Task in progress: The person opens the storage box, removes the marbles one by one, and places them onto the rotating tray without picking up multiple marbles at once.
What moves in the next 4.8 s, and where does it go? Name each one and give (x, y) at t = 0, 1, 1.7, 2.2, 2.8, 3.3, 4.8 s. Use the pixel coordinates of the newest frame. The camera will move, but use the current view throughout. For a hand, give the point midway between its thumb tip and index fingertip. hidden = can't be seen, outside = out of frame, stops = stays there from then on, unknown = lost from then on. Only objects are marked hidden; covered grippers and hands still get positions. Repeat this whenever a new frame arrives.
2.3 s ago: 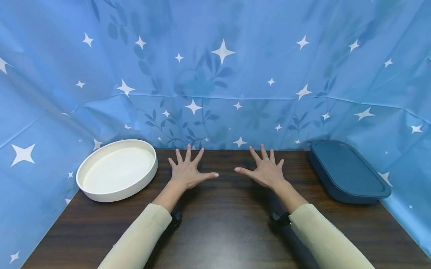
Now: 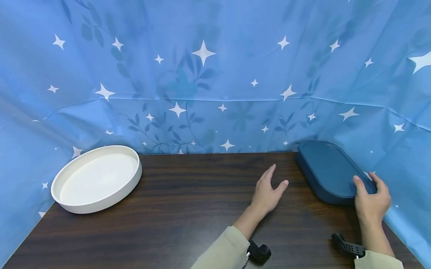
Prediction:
dark blue storage box: (330, 182) (322, 183) (321, 183) (312, 184) (296, 183) (283, 182) (228, 181)
dark blue box lid: (335, 169) (326, 172) (324, 172) (314, 172) (297, 173) (284, 172) (229, 172)
left hand: (285, 172) (298, 176) (304, 176) (296, 176) (280, 178) (266, 178) (208, 181)
right hand: (369, 176) (369, 190) (364, 189) (353, 183) (330, 178) (316, 177) (258, 176)

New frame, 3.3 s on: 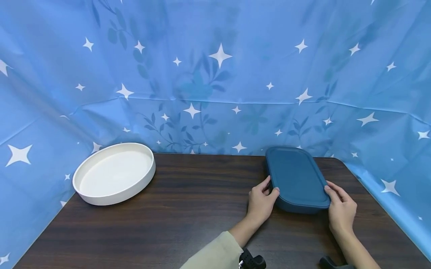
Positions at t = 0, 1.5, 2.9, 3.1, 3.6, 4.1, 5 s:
dark blue storage box: (296, 187) (241, 183) (238, 182) (238, 181) (239, 181) (238, 180) (238, 177)
dark blue box lid: (297, 176) (241, 173) (238, 172) (239, 172) (239, 171) (238, 171) (254, 149)
left hand: (279, 181) (220, 181) stops
right hand: (331, 184) (270, 179) (224, 195) (224, 196) (224, 195) (223, 194) (269, 169)

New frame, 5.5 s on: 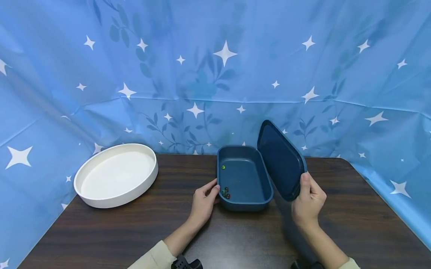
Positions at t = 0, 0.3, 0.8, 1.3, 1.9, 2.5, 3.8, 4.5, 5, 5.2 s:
dark blue box lid: (281, 159) (283, 165) (288, 174) (291, 178) (292, 181) stops
left hand: (222, 182) (222, 182) (222, 182) (223, 182) (222, 182) (223, 183) (224, 184) (214, 177) (146, 159) (109, 163)
right hand: (304, 172) (310, 174) (315, 182) (326, 189) (323, 191) (321, 195) (282, 176) (271, 175) stops

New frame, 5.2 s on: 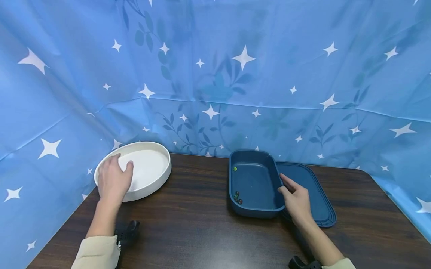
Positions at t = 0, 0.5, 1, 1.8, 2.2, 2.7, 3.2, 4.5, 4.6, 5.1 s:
white round rotating tray: (133, 172) (133, 171) (133, 171) (140, 172) (151, 174) (164, 179) (165, 179) (171, 179) stops
left hand: (127, 159) (97, 177) (96, 179) (105, 175) (117, 173) (132, 172) (133, 171) unknown

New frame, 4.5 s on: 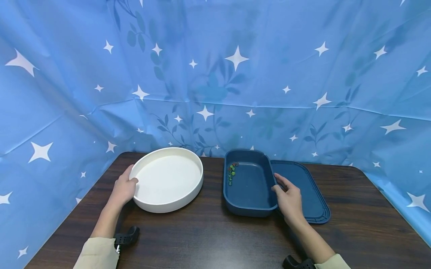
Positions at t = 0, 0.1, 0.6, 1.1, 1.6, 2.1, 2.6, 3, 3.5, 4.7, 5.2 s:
white round rotating tray: (166, 180) (166, 180) (166, 180) (166, 180) (166, 180) (166, 179) (166, 179) (166, 180) (168, 180) (183, 183) (183, 183)
green glass marble: (230, 183) (230, 183) (230, 183) (230, 183) (230, 183) (230, 189) (231, 193) (228, 179) (230, 169) (220, 159) (198, 162)
right hand: (280, 181) (280, 181) (279, 180) (279, 179) (252, 184) (232, 199) (234, 193) (234, 181) (237, 169) (223, 160) (201, 165)

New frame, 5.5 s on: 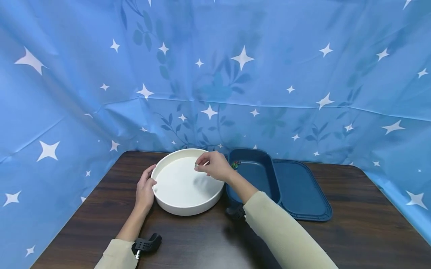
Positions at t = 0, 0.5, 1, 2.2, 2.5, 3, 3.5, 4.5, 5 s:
green glass marble: (196, 166) (193, 173) (192, 180) stops
green glass marble: hidden hidden hidden hidden hidden (233, 176) (233, 177) (233, 174) (225, 160)
right hand: (198, 168) (196, 175) (195, 182) (225, 162) (233, 167) (238, 175) (237, 177) (236, 174) (228, 163)

